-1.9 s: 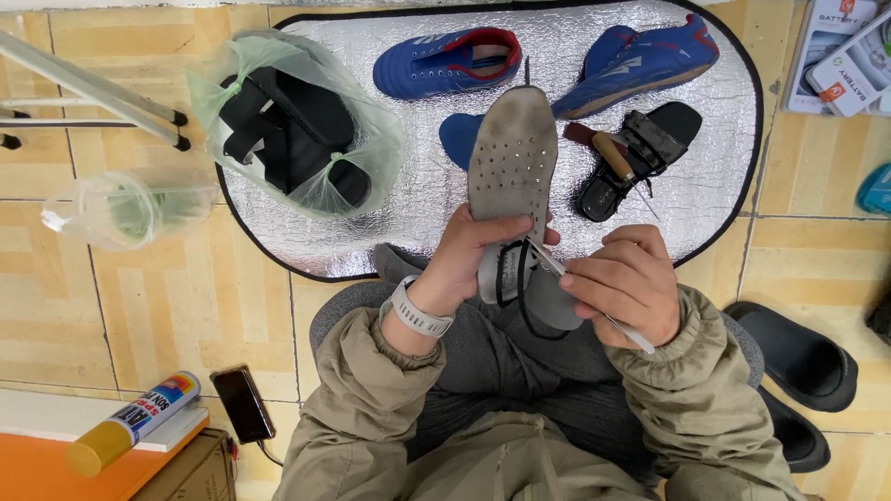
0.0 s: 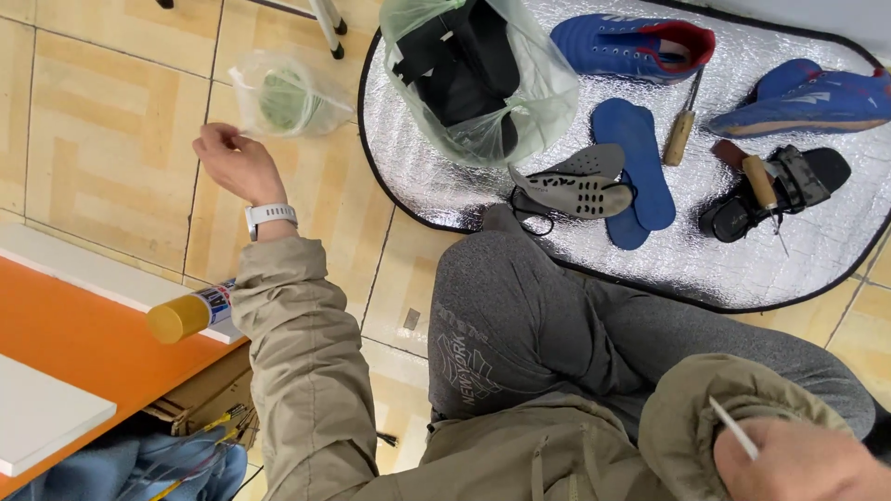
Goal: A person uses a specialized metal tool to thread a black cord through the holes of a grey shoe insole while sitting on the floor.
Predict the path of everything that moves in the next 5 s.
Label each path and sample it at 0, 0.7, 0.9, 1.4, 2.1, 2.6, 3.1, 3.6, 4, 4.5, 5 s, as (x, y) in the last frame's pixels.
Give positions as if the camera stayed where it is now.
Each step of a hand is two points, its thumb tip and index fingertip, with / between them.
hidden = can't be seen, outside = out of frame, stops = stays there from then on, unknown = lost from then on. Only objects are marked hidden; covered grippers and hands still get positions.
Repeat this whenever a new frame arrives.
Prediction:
plastic cup of green drink in a clear bag: (283, 95) (278, 86) (289, 89) (279, 94) (250, 348) stops
clear drinking straw: hidden hidden hidden hidden hidden hidden (228, 303) (264, 302) (279, 286) (282, 282) (319, 259)
left hand: (240, 135)/(238, 131) (285, 103)/(231, 54) (309, 122)/(263, 38) (314, 129)/(258, 56) (366, 284)/(286, 216) (356, 253)/(354, 226) (202, 313)/(202, 307) (243, 305)/(242, 303) (250, 294)/(251, 292) (253, 290)/(254, 288) (313, 263)/(311, 255)
right hand: (758, 387)/(816, 379) (732, 297)/(726, 276) (732, 295)/(726, 274) (732, 298)/(724, 275) (753, 306)/(744, 286) (776, 316)/(751, 320) (773, 313)/(759, 340) (768, 317)/(756, 338) (783, 317)/(753, 343) (781, 314)/(763, 283) (773, 310)/(758, 283)

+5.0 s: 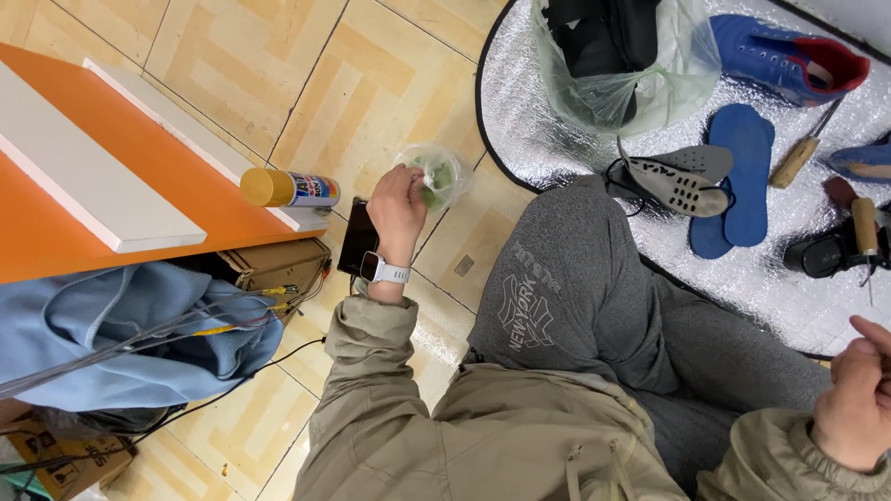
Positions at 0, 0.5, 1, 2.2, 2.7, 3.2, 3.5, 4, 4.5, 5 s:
metal tweezers: hidden hidden hidden (872, 289) (853, 284) (835, 280) (825, 278) (798, 275) (788, 270) (789, 268)
plastic cup of green drink in a clear bag: (434, 175) (434, 175) (434, 175) (454, 140) (574, 284) (683, 447) (761, 473) outside outside outside
left hand: (417, 180)/(420, 171) (415, 170)/(418, 165) (425, 180)/(429, 171) (469, 175)/(429, 178) (533, 352)/(542, 281) (593, 488)/(574, 477) (617, 481)/(617, 464) outside/(673, 426) outside/(692, 428) outside/(698, 433)
right hand: (865, 352)/(857, 321) (849, 340)/(845, 318) (847, 339)/(841, 319) (841, 281)/(838, 269) (823, 275)/(819, 265) (813, 278)/(806, 261) (808, 277)/(800, 260) (790, 274)/(786, 259) (783, 272)/(779, 256) (782, 272)/(778, 255)

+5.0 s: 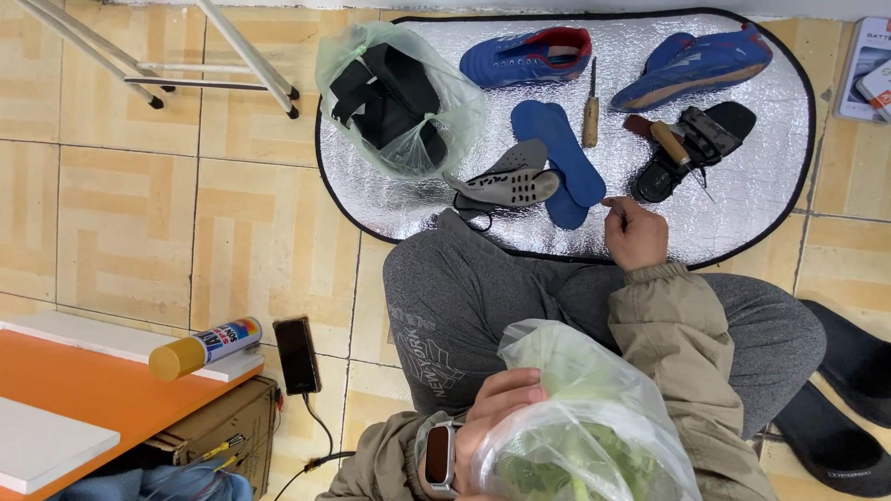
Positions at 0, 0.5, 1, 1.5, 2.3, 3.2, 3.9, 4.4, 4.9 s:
metal tweezers: (620, 210) (620, 211) (620, 212) (618, 211) (615, 211) (616, 212) (606, 214) (599, 218) (562, 203)
plastic cup of green drink in a clear bag: (582, 431) (587, 432) (586, 435) (586, 437) (589, 440) (581, 438) (319, 382) (280, 406) (266, 419)
left hand: (512, 498)/(539, 409) (511, 494)/(546, 407) (506, 493)/(545, 411) (527, 476)/(544, 413) (528, 479)/(551, 414) (546, 457)/(546, 397) (340, 399)/(285, 425) (298, 403)/(269, 433) (318, 468)/outside
right hand: (616, 216)/(607, 204) (616, 217)/(605, 204) (615, 216)/(605, 204) (614, 215)/(604, 205) (612, 214)/(602, 201) (614, 216)/(603, 204) (601, 219)/(589, 212) (595, 227)/(582, 214) (556, 210)/(548, 198)

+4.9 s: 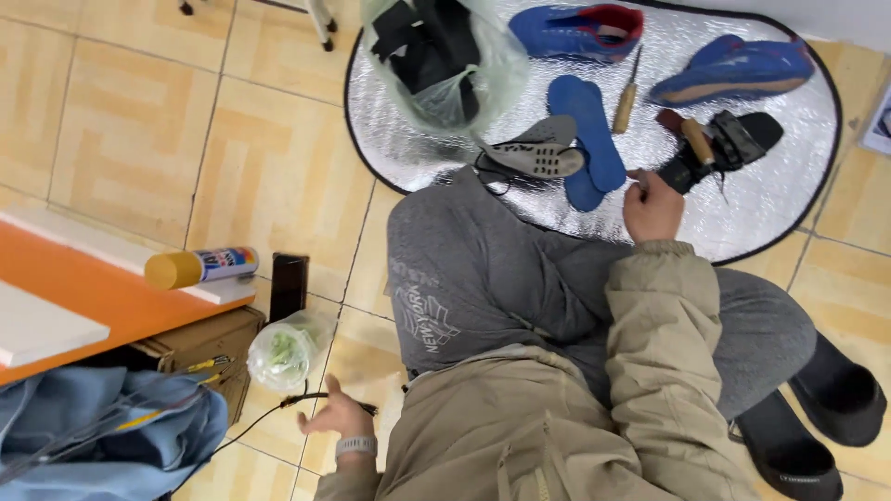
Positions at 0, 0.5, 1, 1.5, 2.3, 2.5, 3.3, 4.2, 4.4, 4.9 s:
grey insole laced with black cord: (535, 160) (536, 158) (626, 156) (697, 93) (665, 73) (614, 63) (630, 105) (682, 78) (713, 101) (682, 82)
grey perforated insole: (548, 134) (564, 129) hidden hidden (616, 181) (598, 177) (677, 218) (646, 151) (641, 145) (628, 154)
metal tweezers: (643, 182) (611, 169) (712, 129) hidden hidden hidden (739, 145) hidden hidden (861, 131)
left hand: (332, 378)/(308, 407) (486, 303)/(475, 264) (666, 154)/(668, 81) (707, 108)/(706, 86) (659, 77)/(680, 87) (631, 61)/(649, 74) (666, 127)/(662, 73) (674, 114)/(684, 104) (684, 122)/(682, 114) (678, 117)/(674, 118)
right hand: (635, 189)/(629, 174) (588, 166)/(587, 183) (676, 150)/(679, 143) (730, 145)/(730, 137) (690, 150)/(709, 119) (687, 149)/(705, 116) (726, 140)/(706, 140) (717, 134)/(718, 134) (711, 133)/(715, 132) (879, 123)/(819, 107)

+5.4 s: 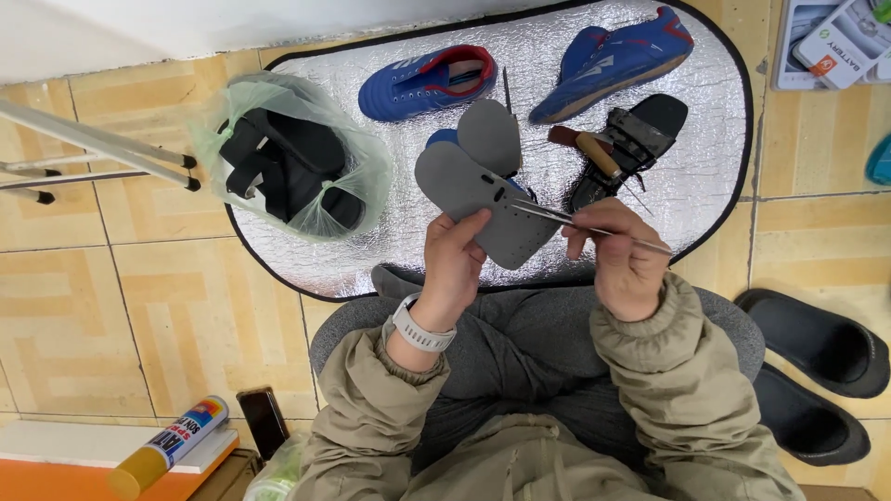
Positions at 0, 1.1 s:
grey insole laced with black cord: (489, 136) (507, 138)
left hand: (485, 205)/(486, 206) (494, 216)/(503, 217)
right hand: (631, 236)/(582, 218) (597, 213)/(568, 205)

